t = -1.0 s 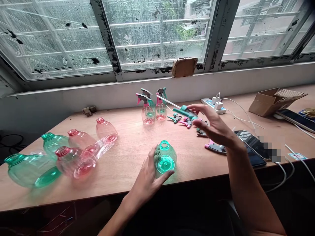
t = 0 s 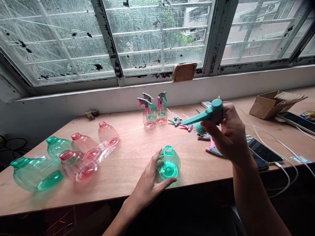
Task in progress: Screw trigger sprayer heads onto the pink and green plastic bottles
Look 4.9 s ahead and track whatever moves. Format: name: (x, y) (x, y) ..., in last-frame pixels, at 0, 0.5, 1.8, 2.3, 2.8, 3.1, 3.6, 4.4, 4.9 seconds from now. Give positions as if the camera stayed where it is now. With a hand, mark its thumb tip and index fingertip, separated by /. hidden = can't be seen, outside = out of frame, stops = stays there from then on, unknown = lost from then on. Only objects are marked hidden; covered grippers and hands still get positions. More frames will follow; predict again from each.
translucent green plastic bottle: (168, 164) (172, 170) (172, 165) (172, 166) (172, 163) (172, 163) (171, 165) (167, 167) (166, 166)
teal and grey trigger sprayer head: (211, 115) (170, 148) (168, 143) (168, 144) (167, 140) (168, 142) (167, 146) (172, 149) (166, 145)
left hand: (174, 178)/(163, 149) (176, 183)/(168, 152) (172, 176)/(164, 149) (167, 171)/(163, 154) (167, 171)/(159, 156) (169, 173)/(162, 151) (172, 176)/(164, 152) (174, 181)/(163, 151) (170, 174)/(161, 151)
right hand: (201, 124)/(206, 118) (169, 155)/(168, 146) (168, 152)/(166, 144) (167, 152)/(166, 146) (167, 149)/(166, 143) (167, 154)/(165, 144) (167, 158)/(160, 141) (170, 156)/(158, 138) (165, 154)/(159, 137)

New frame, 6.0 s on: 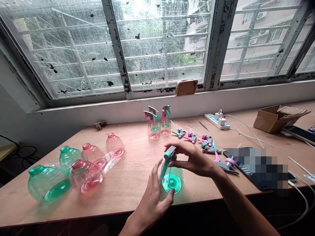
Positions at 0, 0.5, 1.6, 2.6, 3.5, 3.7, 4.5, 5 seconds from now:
left hand: (172, 188)/(162, 161) (174, 186)/(163, 161) (168, 180)/(160, 161) (169, 179)/(162, 160) (173, 185)/(165, 162) (173, 186)/(165, 163) (169, 179)/(166, 163) (167, 178)/(166, 162)

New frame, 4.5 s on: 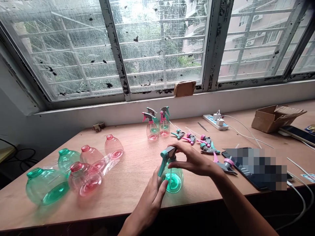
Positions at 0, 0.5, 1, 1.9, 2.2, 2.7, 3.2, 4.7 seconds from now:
teal and grey trigger sprayer head: (168, 154) (168, 155) (168, 156) (167, 157) (167, 158) (169, 158) (167, 158) (164, 161)
left hand: (167, 180)/(165, 164) (166, 179)/(165, 163) (169, 181)/(167, 170) (171, 186)/(165, 164) (175, 190)/(165, 164) (173, 186)/(166, 165) (171, 185)/(165, 164) (172, 185)/(161, 168)
right hand: (168, 168)/(164, 153) (168, 170)/(165, 155) (168, 171)/(166, 156) (166, 173)/(165, 158) (166, 172)/(166, 159) (167, 173)/(167, 159) (167, 172)/(166, 159) (163, 173)/(164, 161)

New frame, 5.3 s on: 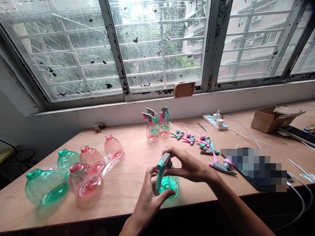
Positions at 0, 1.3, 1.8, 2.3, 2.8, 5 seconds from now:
translucent green plastic bottle: (169, 186) (170, 187) (170, 187) (169, 183) (165, 177) (146, 138)
teal and grey trigger sprayer head: (163, 163) (165, 163) (167, 159) (163, 159) (160, 155) (141, 123)
left hand: (172, 187)/(161, 164) (173, 188)/(162, 163) (172, 191)/(163, 163) (172, 188)/(165, 164) (169, 181)/(160, 161) (172, 192)/(174, 175)
right hand: (163, 175)/(163, 161) (163, 174)/(162, 160) (165, 171)/(163, 159) (163, 172)/(160, 152) (160, 164)/(156, 147) (72, 186)/(76, 172)

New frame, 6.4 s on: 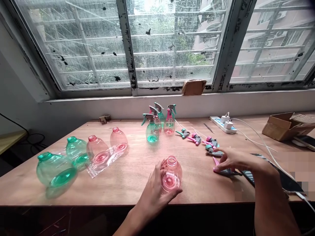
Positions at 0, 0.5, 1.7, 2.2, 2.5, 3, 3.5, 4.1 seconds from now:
pink and grey trigger sprayer head: (225, 170) (198, 165) (198, 133) (242, 126) (235, 125) (228, 127) (176, 151) (176, 154)
left hand: (179, 190)/(165, 160) (176, 184)/(163, 159) (177, 186)/(169, 161) (178, 188)/(170, 162) stops
right hand: (216, 167)/(210, 153) (200, 177)/(189, 157) (196, 143)/(198, 126) (221, 133)/(216, 136) (230, 135)/(212, 135) (228, 136)/(204, 136) (175, 161)/(170, 143) (178, 165)/(168, 151)

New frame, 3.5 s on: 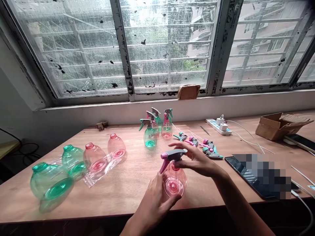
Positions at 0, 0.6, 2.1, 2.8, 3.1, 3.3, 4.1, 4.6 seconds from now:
left hand: (179, 195)/(169, 165) (179, 196)/(168, 164) (180, 196)/(171, 167) (171, 184)/(168, 166) (173, 185)/(165, 169) (174, 189)/(168, 168) (175, 192)/(168, 167) (172, 191)/(167, 167)
right hand: (173, 165)/(168, 148) (176, 170)/(165, 156) (186, 159)/(180, 140) (176, 162)/(171, 153) (174, 163)/(171, 156) stops

